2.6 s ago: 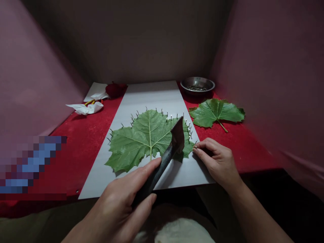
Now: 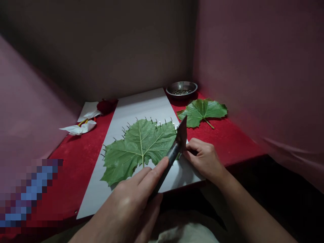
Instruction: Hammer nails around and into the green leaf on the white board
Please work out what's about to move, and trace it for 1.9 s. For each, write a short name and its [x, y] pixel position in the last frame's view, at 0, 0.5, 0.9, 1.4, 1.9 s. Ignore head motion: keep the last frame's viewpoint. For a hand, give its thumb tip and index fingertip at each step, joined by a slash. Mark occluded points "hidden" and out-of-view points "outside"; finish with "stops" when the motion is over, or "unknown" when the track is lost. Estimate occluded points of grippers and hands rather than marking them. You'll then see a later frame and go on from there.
hammer with dark handle: [171, 157] [174, 154] [172, 150] [173, 147] [172, 153]
left hand: [154, 193]/[173, 160] [153, 192]/[171, 160] [149, 192]/[166, 156] [151, 189]/[169, 155] [151, 188]/[169, 156]

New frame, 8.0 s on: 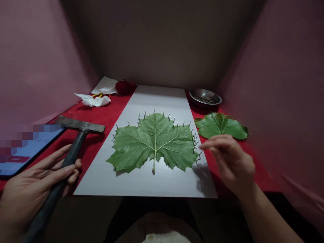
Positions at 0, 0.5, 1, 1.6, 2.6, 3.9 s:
hammer with dark handle: hidden [70, 160] [68, 163] [68, 162] [61, 171] [63, 172]
small metal nail: [200, 148] hidden hidden hidden hidden [113, 134]
right hand: [210, 149]/[207, 146] [195, 179]/[190, 182] [193, 181]/[188, 182] [194, 184]/[188, 182] unknown

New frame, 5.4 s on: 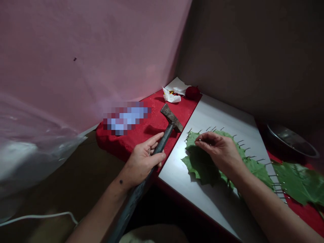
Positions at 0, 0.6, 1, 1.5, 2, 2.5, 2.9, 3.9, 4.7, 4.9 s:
right hand: [195, 141]/[198, 143] [192, 140]/[192, 142] [192, 140]/[192, 143] [191, 140]/[190, 142] [192, 139]/[192, 141] [193, 140]/[192, 142] [194, 140]/[193, 142] [194, 141]/[192, 142] [193, 141]/[191, 142] [196, 138]/[196, 139]

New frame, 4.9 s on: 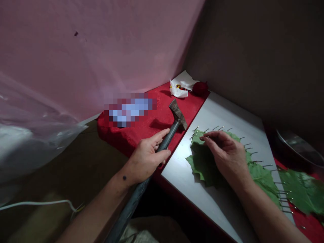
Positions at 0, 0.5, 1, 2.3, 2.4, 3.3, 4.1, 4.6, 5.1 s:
small metal nail: [203, 136] [200, 138] [198, 138] [198, 140] [198, 140] [199, 137] [199, 137] [196, 138] [196, 138]
right hand: [204, 138]/[203, 139] [197, 139]/[198, 140] [197, 138]/[197, 139] [199, 141]/[197, 142] [199, 140]/[197, 141] [199, 138]/[198, 139] [200, 139]/[198, 140] [198, 140]/[196, 140] [197, 140]/[196, 140]

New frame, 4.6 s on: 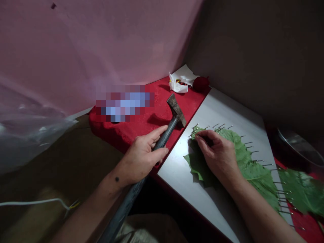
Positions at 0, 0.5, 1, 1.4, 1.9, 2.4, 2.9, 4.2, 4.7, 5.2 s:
small metal nail: [196, 136] [195, 135] [195, 136] [195, 136] [195, 136] [195, 136] [196, 136] [195, 135] [217, 131] [201, 135]
right hand: [197, 137]/[195, 138] [197, 138]/[195, 138] [197, 138]/[196, 139] [197, 137]/[195, 138] [196, 138]/[195, 139] [196, 138]/[194, 139] [196, 137]/[196, 139] [195, 137]/[195, 138] [218, 132]/[217, 133] [202, 136]/[201, 138]

